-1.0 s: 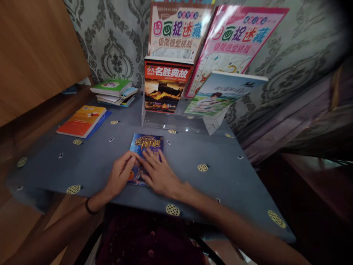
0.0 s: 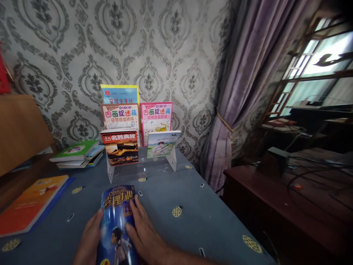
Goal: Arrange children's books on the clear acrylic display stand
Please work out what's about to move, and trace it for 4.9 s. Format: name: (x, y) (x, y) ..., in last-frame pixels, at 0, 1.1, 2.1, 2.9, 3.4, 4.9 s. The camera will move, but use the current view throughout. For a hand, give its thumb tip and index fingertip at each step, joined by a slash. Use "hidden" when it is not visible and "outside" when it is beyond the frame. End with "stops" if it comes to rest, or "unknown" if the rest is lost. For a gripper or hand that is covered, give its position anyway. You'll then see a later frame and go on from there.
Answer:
dark blue paperback with gold title: (118, 228) (132, 194) (162, 159) (161, 133) (160, 140) (161, 141)
left hand: (105, 210)/(109, 209) (112, 187)/(115, 185) (150, 152)/(147, 159) (150, 132)/(147, 136) (149, 137)/(148, 139) (150, 142)/(148, 143)
right hand: (125, 226)/(131, 202) (150, 193)/(149, 198) (173, 155)/(171, 159) (171, 132)/(169, 131) (171, 140)/(171, 137) (171, 140)/(170, 135)

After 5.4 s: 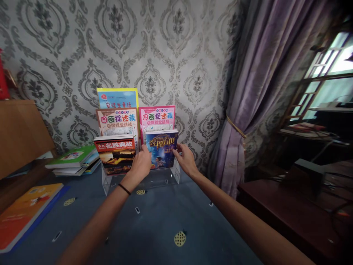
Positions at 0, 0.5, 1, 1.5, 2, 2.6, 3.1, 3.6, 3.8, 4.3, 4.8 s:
left hand: (149, 153)/(146, 152) (144, 172)/(144, 165) (96, 158)/(96, 156) (97, 147)/(98, 153) (98, 144)/(99, 151) (97, 145)/(97, 153) (96, 148)/(100, 153) (90, 163)/(90, 157) (53, 195)/(47, 190) (37, 210)/(31, 205) (43, 214)/(45, 202)
right hand: (173, 150)/(172, 144) (177, 153)/(180, 149) (139, 162)/(136, 154) (131, 144)/(129, 140) (132, 142)/(130, 142) (132, 144)/(129, 140) (130, 146)/(130, 137) (128, 158)/(134, 143) (120, 191)/(122, 172) (111, 221)/(107, 208) (109, 223)/(105, 211)

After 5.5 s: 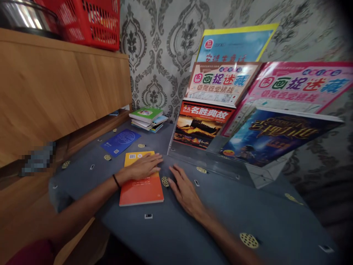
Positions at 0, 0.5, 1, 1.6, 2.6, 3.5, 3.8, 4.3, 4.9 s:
orange and yellow paperback: (141, 177) (141, 178) (146, 177) (144, 179) (146, 181) (161, 179) (161, 184) (164, 195) (163, 193)
left hand: (159, 169)/(163, 161) (137, 151)/(141, 149) (134, 156)/(137, 157) (134, 157)/(137, 157) (153, 209)/(159, 181) (160, 181)/(157, 182) (157, 155)/(153, 166) (148, 171)/(149, 170) (152, 174)/(154, 165)
right hand: (170, 179)/(167, 167) (158, 199)/(152, 188) (134, 182)/(134, 169) (156, 186)/(165, 169) (158, 207)/(164, 181) (173, 184)/(174, 182) (186, 180)/(182, 171) (184, 180)/(182, 180) (167, 174)/(164, 163)

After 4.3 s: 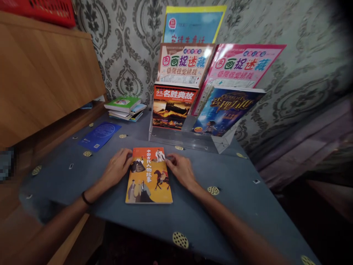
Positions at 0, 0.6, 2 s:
left hand: (132, 157)/(133, 156) (137, 160)/(138, 152) (135, 165)/(134, 153)
right hand: (165, 159)/(164, 159) (150, 157)/(147, 148) (151, 189)/(153, 166)

